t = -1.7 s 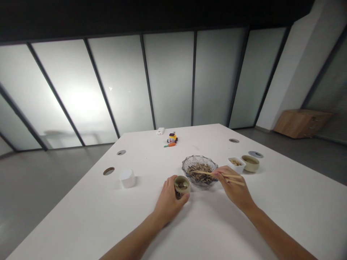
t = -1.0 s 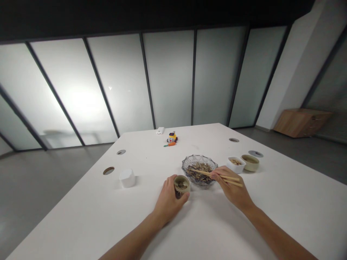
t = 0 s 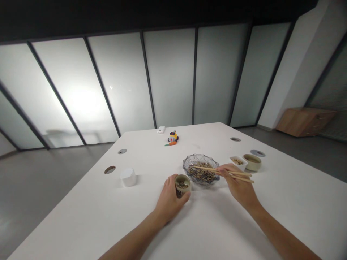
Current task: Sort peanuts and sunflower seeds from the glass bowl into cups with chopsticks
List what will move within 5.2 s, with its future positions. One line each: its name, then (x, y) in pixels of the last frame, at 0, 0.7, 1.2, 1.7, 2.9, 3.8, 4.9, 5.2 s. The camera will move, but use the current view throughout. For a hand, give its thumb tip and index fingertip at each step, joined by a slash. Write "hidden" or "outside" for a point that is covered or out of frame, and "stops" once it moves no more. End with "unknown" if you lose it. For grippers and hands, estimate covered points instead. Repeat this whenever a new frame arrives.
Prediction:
pair of wooden chopsticks: (223, 173) (228, 169) (222, 174) (217, 176) (218, 177) (223, 176) (219, 175) (225, 171)
right hand: (220, 168)/(217, 171) (228, 165)/(222, 168) (219, 170)/(216, 172) (213, 174)/(210, 176) (213, 174)/(210, 176) (223, 167)/(219, 173) (215, 171)/(212, 174) (224, 165)/(219, 168)

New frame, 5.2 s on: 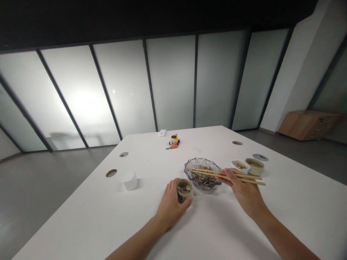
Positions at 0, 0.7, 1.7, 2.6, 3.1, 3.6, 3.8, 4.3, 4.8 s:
pair of wooden chopsticks: (227, 176) (225, 176) (225, 177) (233, 173) (224, 178) (230, 174) (227, 178) (213, 194) (210, 195)
left hand: (189, 199)/(182, 181) (189, 199)/(183, 182) (188, 199)/(183, 182) (189, 199)/(184, 182) (189, 200)/(184, 182) (189, 199)/(183, 181) (189, 199)/(183, 182) (180, 181)/(177, 179) (176, 179)/(177, 181)
right hand: (226, 169)/(221, 173) (222, 173)/(219, 176) (221, 172)/(218, 176) (234, 165)/(229, 171) (220, 174)/(218, 177) (230, 169)/(225, 172) (230, 169)/(224, 175) (216, 180)/(212, 190) (211, 182)/(207, 190)

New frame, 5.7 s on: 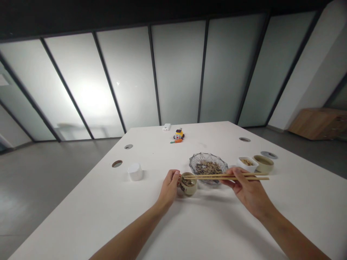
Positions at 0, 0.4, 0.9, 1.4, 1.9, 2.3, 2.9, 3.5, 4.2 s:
pair of wooden chopsticks: (225, 177) (242, 171) (235, 175) (236, 175) (238, 173) (231, 175) (233, 174) (240, 170) (238, 171)
right hand: (232, 168)/(228, 175) (241, 162)/(235, 166) (230, 169)/(229, 174) (232, 169)/(229, 173) (240, 165)/(234, 170) (235, 166)/(230, 171) (227, 171)/(225, 172) (242, 163)/(236, 167) (234, 167)/(230, 168)

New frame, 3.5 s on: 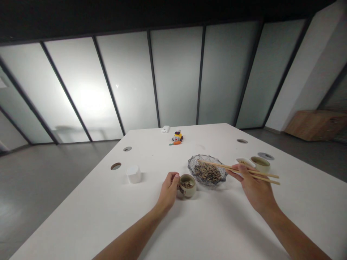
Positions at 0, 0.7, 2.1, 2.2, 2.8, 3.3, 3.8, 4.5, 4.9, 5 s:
pair of wooden chopsticks: (237, 171) (235, 172) (234, 175) (234, 174) (238, 172) (237, 173) (239, 171) (236, 173) (233, 177) (230, 179)
left hand: (178, 174)/(180, 178) (178, 174)/(180, 178) (178, 174)/(180, 179) (178, 174)/(181, 179) (178, 174)/(180, 179) (178, 174)/(180, 179) (178, 174)/(180, 179) (178, 174)/(180, 179) (181, 176)/(181, 178) (183, 179)/(182, 178)
right hand: (239, 164)/(234, 168) (232, 169)/(228, 170) (228, 171)/(226, 173) (229, 170)/(227, 173) (235, 165)/(231, 169) (234, 165)/(229, 169) (242, 161)/(237, 167) (239, 166)/(231, 170) (228, 171)/(225, 175) (226, 172)/(224, 176)

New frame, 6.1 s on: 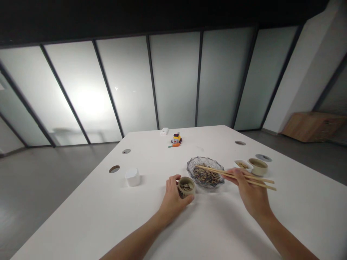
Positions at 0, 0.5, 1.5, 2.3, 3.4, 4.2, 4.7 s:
pair of wooden chopsticks: (235, 176) (233, 179) (228, 181) (235, 176) (223, 179) (221, 181) (222, 178)
left hand: (189, 198)/(181, 178) (190, 198)/(182, 179) (189, 198)/(183, 180) (189, 198)/(183, 180) (189, 197)/(182, 179) (169, 169)/(168, 173) (169, 171)/(167, 174)
right hand: (235, 169)/(228, 172) (230, 171)/(224, 176) (223, 178)/(220, 180) (233, 169)/(228, 173) (219, 176)/(216, 178) (217, 177)/(214, 178) (219, 175)/(216, 176)

